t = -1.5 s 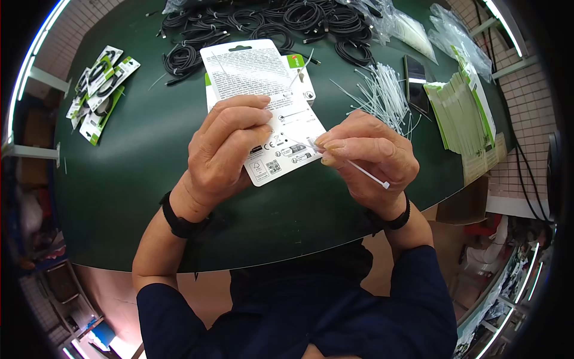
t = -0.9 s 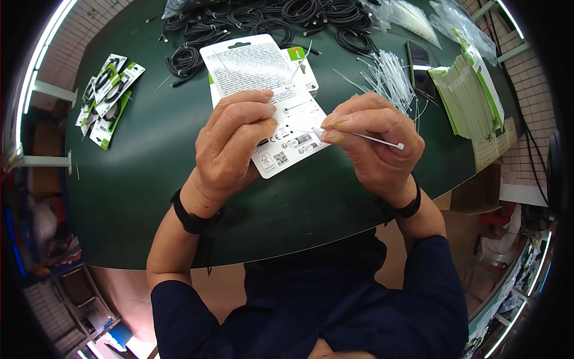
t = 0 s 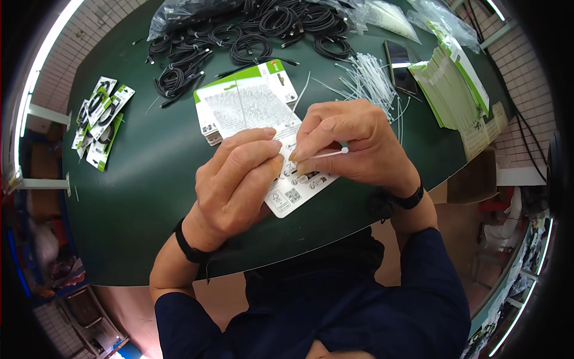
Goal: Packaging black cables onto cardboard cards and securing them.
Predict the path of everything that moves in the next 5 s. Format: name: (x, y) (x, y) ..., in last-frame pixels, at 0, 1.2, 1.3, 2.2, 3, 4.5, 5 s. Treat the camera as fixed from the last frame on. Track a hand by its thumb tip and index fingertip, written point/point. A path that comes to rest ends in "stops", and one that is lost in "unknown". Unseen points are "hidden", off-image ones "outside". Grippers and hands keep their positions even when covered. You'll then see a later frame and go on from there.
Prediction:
white and green cardboard card: (269, 144) (271, 152) (271, 153) (266, 142) (269, 144) hidden (282, 155)
coiled black cable: hidden (271, 150) (271, 153) (272, 145) (274, 146) hidden (283, 156)
white zip tie: (314, 157) (270, 139) (269, 138) (273, 145) (280, 161) (286, 144) (289, 149)
left hand: (279, 169)/(275, 157) (238, 109)/(249, 103) (237, 113)/(249, 106) (252, 128)/(249, 107) (256, 132)/(254, 107) unknown
right hand: (304, 167)/(298, 156) (289, 139)/(281, 132) (285, 143)/(271, 141) (280, 165)/(285, 164) (277, 171)/(282, 170) (300, 153)/(290, 151) (299, 144)/(289, 141)

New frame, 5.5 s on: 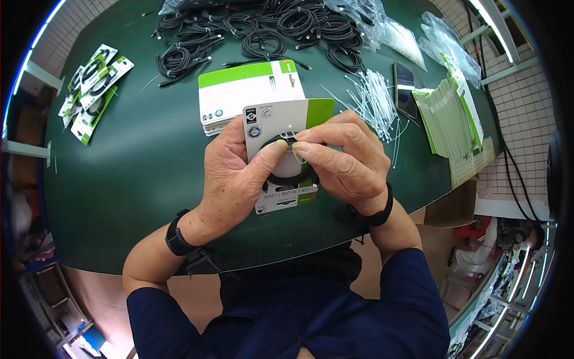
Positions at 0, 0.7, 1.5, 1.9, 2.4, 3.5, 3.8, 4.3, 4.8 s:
white and green cardboard card: (288, 158) (290, 159) (283, 159) (298, 172) (294, 177) (270, 151) (277, 151) (292, 139) (295, 135)
coiled black cable: (289, 160) (288, 163) (282, 160) (300, 177) (295, 181) (274, 150) (280, 149) (293, 134) (296, 129)
white zip tie: (297, 153) (303, 154) (291, 145) (304, 168) (300, 167) (278, 130) (272, 121) (290, 106) (292, 100)
left hand: (280, 145)/(280, 116) (287, 151)/(284, 119) (281, 148)/(280, 116) (294, 171)/(288, 132) (292, 173)/(286, 138) (267, 120)/(259, 103) (267, 116)/(261, 97) (272, 127)/(274, 105) (277, 131)/(275, 108)
right hand: (303, 148)/(299, 145) (303, 142)/(300, 134) (327, 112)/(327, 100) (306, 133)/(294, 135) (299, 129)/(305, 134) (295, 126)/(288, 110) (284, 133)/(278, 110) (308, 112)/(292, 97) (311, 107)/(299, 100)

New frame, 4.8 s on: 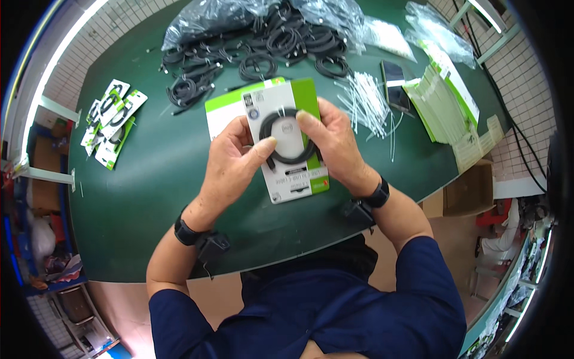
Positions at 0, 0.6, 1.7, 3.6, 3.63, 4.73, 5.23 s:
white and green cardboard card: (288, 142) (283, 133) (287, 130) (119, 117) stops
coiled black cable: (288, 136) (281, 129) (286, 124) (115, 118) stops
white zip tie: (283, 113) (282, 111) (299, 100) hidden hidden hidden hidden
left hand: (272, 141)/(270, 122) (276, 139)/(270, 121) (268, 149)/(249, 118) outside outside (207, 180)/(192, 162) (184, 101)/(181, 90)
right hand: (298, 116)/(289, 112) (296, 115)/(289, 109) (312, 107)/(300, 100) (486, 319)/(510, 276) (485, 317)/(508, 274) (428, 232)/(432, 210) (304, 95)/(301, 92)

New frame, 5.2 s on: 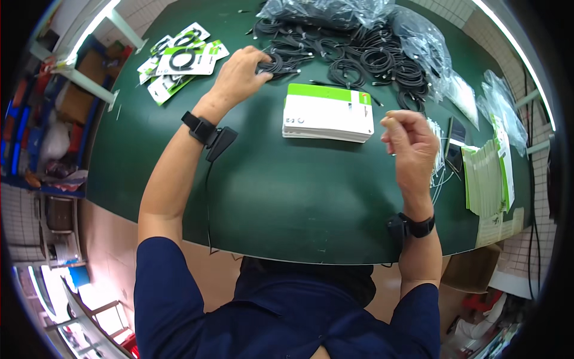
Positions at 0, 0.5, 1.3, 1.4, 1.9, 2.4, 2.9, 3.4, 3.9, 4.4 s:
coiled black cable: (272, 63) (273, 64) (350, 127) (349, 128) (348, 103) (346, 126) (328, 106) (321, 129) (339, 142) (337, 156)
left hand: (267, 72)/(268, 61) (269, 68)/(264, 61) (351, 157)/(357, 144) (352, 157)/(356, 146) (335, 116)/(331, 97) (317, 105)/(334, 103) (288, 78)/(316, 84) (303, 102)/(317, 90) (331, 115)/(341, 104) (331, 148)/(341, 136)
right hand: (391, 120)/(389, 116) (373, 129)/(373, 126) (363, 148)/(353, 135) (362, 149)/(353, 135) (333, 174)/(327, 168) (364, 130)/(349, 126) (352, 103)/(337, 112) (354, 122)/(332, 125) (367, 133)/(340, 143) (344, 153)/(345, 164)

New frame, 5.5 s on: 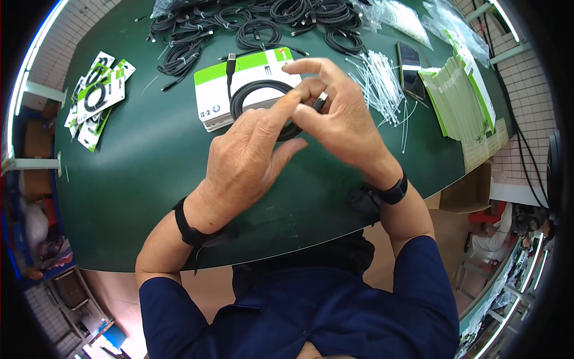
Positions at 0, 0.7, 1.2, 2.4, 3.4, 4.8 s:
coiled black cable: (267, 110) (262, 104) (284, 125) (283, 134) (321, 65) (258, 122)
white and green cardboard card: (242, 81) (242, 81) (242, 81) (242, 81) (252, 79) (236, 162)
left hand: (293, 139)/(296, 94) (282, 141)/(288, 131) (281, 174)/(298, 160) (279, 171)/(288, 166) (246, 117)/(242, 58) (237, 168)/(260, 166)
right hand: (285, 94)/(289, 75) (313, 115)/(308, 59) (306, 155)/(292, 132) (309, 168)/(307, 151) (325, 99)/(327, 80) (268, 155)/(269, 143)

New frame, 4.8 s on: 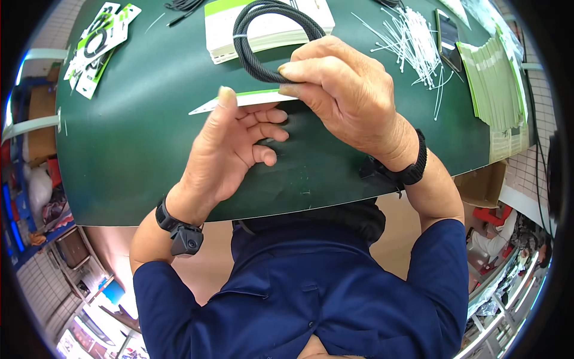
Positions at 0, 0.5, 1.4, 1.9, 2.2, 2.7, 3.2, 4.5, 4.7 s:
coiled black cable: (279, 42) (270, 65) (271, 54) (276, 56) (279, 60) (280, 54) (324, 30) (204, 55) (209, 43)
white and green cardboard card: (247, 99) (269, 80) (270, 72) (274, 74) (272, 75) (267, 68) (318, 49) (237, 66) (244, 57)
left hand: (246, 100)/(276, 102) (254, 103)/(280, 89) (260, 53)/(265, 57) (255, 43)/(270, 49) (263, 48)/(274, 54) (278, 61)/(283, 48) (310, 49)/(304, 34) (205, 58)/(199, 42) (228, 36)/(218, 21)
right hand: (287, 85)/(291, 68) (296, 106)/(289, 84) (285, 105)/(275, 79) (290, 107)/(282, 78) (289, 111)/(284, 82) (299, 110)/(295, 84) (338, 75)/(328, 60) (376, 36)/(376, 29) (369, 30)/(372, 23)

